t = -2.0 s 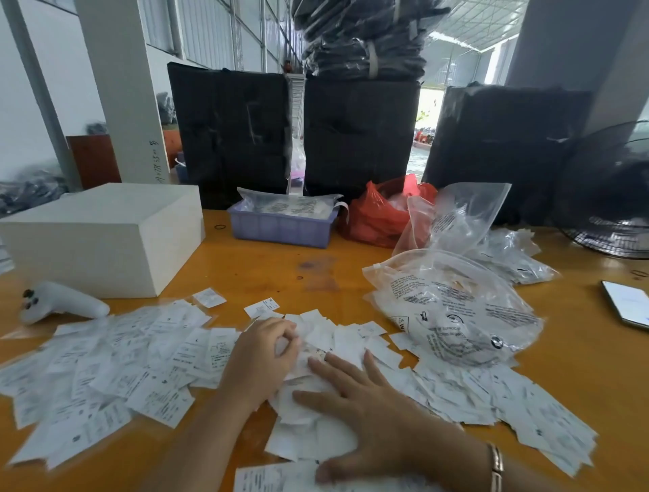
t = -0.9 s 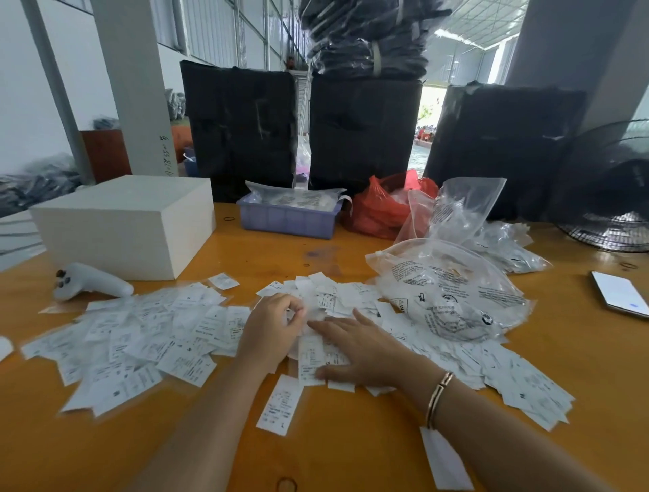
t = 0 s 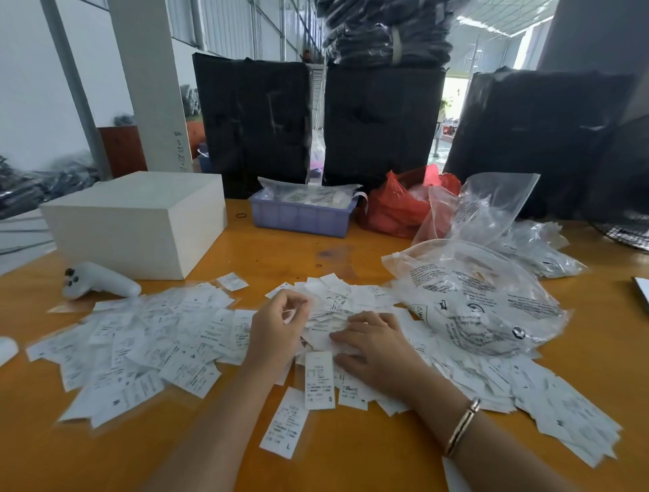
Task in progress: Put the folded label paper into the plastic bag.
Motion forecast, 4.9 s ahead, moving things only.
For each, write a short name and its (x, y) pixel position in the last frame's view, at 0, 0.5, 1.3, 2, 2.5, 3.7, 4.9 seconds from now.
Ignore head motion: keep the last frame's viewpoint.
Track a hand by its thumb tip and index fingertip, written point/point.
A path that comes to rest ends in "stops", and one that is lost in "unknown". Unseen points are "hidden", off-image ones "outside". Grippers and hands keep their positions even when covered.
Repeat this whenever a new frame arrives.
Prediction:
pile of white label papers: (343, 330) (348, 322) (336, 322) (352, 346) (354, 344) (353, 357) (357, 373)
small clear plastic sleeve: (302, 303) (302, 298) (245, 282) hidden hidden (308, 306) (320, 309)
left hand: (308, 300)/(310, 304) (301, 296)/(305, 298) (229, 278)/(242, 280) (318, 313)/(323, 314) (312, 314)/(316, 330) (310, 296)/(314, 292) (315, 295)/(328, 299)
right hand: (329, 348)/(323, 327) (305, 381)/(305, 360) (264, 343)/(250, 326) (360, 341)/(354, 311) (341, 293)/(341, 277) (370, 302)/(364, 306) (393, 300)/(390, 282)

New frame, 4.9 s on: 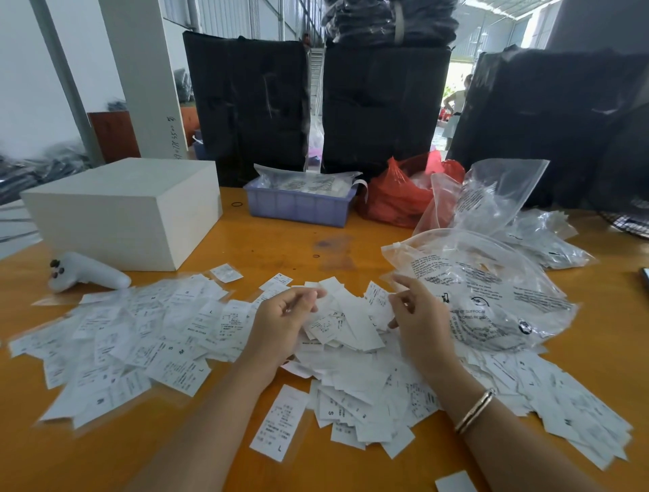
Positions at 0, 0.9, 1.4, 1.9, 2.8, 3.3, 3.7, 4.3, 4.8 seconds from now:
white printed label paper: hidden (344, 314) (358, 301) (358, 300) (362, 297) (349, 313) (348, 310) (359, 293) (348, 305)
small clear plastic sleeve: (316, 302) (324, 312) (328, 313) (328, 311) (328, 307) (328, 311) stops
left hand: (311, 287)/(325, 292) (325, 296)/(333, 307) (332, 306)/(334, 305) (333, 309)/(334, 303) (332, 305)/(334, 300) (331, 301)/(333, 298) (329, 302)/(335, 298) (325, 295)/(335, 296) (323, 294)/(331, 294)
right hand: (393, 293)/(390, 273) (353, 307)/(344, 296) (364, 297)/(361, 281) (365, 295)/(363, 281) (365, 299)/(363, 284) (349, 309)/(345, 291) (352, 306)/(349, 287) (362, 294)/(363, 288) (354, 303)/(353, 296)

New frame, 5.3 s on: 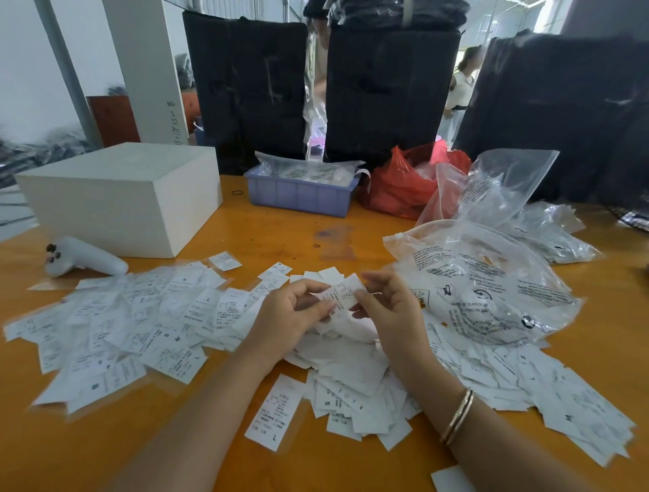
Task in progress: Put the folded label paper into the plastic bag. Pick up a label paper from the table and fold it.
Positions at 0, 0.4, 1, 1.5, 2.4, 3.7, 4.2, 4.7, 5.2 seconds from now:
white printed label paper: (342, 294) (324, 309) hidden hidden hidden hidden hidden hidden hidden
white printed label paper: hidden hidden hidden hidden hidden (366, 282) (370, 281) (358, 285) (347, 290)
small clear plastic sleeve: hidden hidden hidden hidden (314, 294) (322, 296) stops
left hand: (335, 299)/(334, 287) (336, 296)/(332, 292) (242, 287)/(236, 263) (273, 286)/(275, 266) (311, 290)/(310, 293) (327, 293)/(322, 285) (337, 304)/(334, 286) (337, 306)/(332, 283) (339, 305)/(334, 280)
right hand: (353, 290)/(357, 273) (339, 295)/(323, 298) (460, 263)/(458, 261) (432, 275)/(427, 282) (351, 313)/(339, 290) (368, 285)/(372, 288) (368, 281)/(372, 272) (359, 284)/(364, 286) (353, 288)/(357, 289)

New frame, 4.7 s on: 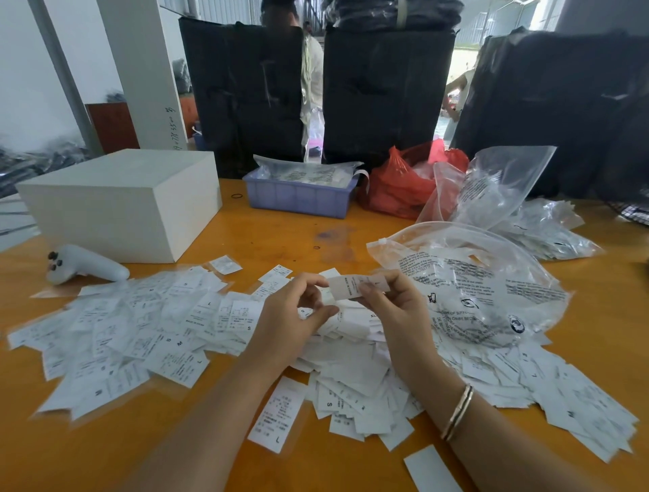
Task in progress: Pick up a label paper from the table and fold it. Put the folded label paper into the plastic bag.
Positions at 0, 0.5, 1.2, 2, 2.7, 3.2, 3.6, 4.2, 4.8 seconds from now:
white printed label paper: (357, 286) (347, 291) (368, 279) (349, 297) (307, 295) hidden hidden hidden hidden
small clear plastic sleeve: (327, 298) (326, 297) (327, 296) (327, 297) (307, 295) hidden hidden hidden hidden
small clear plastic sleeve: hidden hidden hidden hidden hidden hidden hidden (339, 291) (314, 294)
left hand: (337, 307)/(331, 284) (339, 306)/(333, 281) (335, 297)/(331, 284) (332, 297)/(329, 283) (311, 280)/(307, 267) (257, 294)/(252, 268) (332, 316)/(344, 307) (327, 287)/(330, 267) (310, 284)/(318, 285)
right hand: (358, 285)/(363, 287) (353, 289)/(356, 290) (373, 279)/(374, 282) (361, 294)/(351, 289) (360, 281)/(352, 267) (442, 279)/(448, 286) (454, 265)/(450, 274) (354, 275)/(353, 281) (417, 242)/(418, 230)

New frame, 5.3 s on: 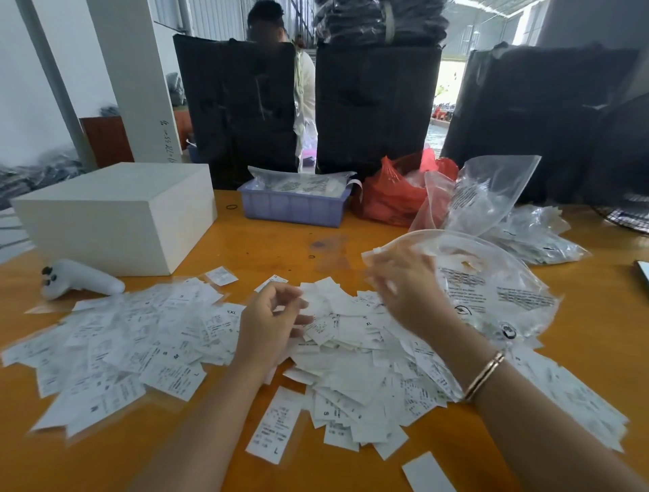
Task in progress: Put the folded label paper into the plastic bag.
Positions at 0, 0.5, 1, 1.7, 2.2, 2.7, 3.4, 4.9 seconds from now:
white printed label paper: hidden hidden hidden (367, 299) (374, 285) (360, 293) (364, 295) (360, 284)
small clear plastic sleeve: (303, 304) (326, 296) (302, 296) (298, 293) (318, 304) (324, 308) (317, 311) (322, 316)
left hand: (296, 295)/(300, 293) (302, 293)/(311, 292) (299, 288)/(301, 286) (295, 284)/(302, 285) (319, 298)/(318, 301) (322, 303)/(332, 299) (322, 299)/(323, 304) (324, 302)/(329, 310)
right hand: (375, 275)/(362, 268) (342, 284)/(346, 305) (347, 315)/(327, 314) (362, 300)/(362, 297) (373, 292)/(371, 278) (364, 288)/(359, 281) (366, 288)/(366, 274) (370, 288)/(367, 291)

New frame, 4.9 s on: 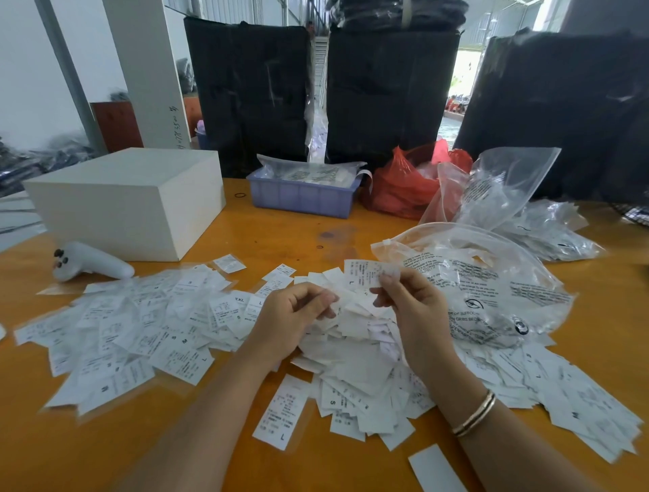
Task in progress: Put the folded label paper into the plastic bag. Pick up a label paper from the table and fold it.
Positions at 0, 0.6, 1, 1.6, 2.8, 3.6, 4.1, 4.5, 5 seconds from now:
white printed label paper: (370, 275) (363, 279) (356, 293) (335, 302) hidden hidden hidden hidden hidden
white printed label paper: hidden hidden hidden hidden hidden hidden hidden (361, 296) (344, 304)
small clear plastic sleeve: hidden hidden hidden hidden hidden (341, 298) (318, 295) (321, 294) (333, 304)
left hand: (333, 291)/(338, 300) (336, 295)/(342, 304) (336, 297)/(338, 302) (341, 303)/(342, 302) (297, 291)/(300, 279) (341, 301)/(345, 285) (318, 292)/(323, 281) (328, 295)/(327, 280) (338, 298)/(331, 281)
right hand: (380, 279)/(377, 281) (373, 278)/(371, 279) (373, 287)/(366, 284) (348, 298)/(339, 297) (447, 278)/(447, 288) (345, 305)/(345, 283) (360, 298)/(353, 297) (366, 293)/(360, 291) (346, 300)/(339, 301)

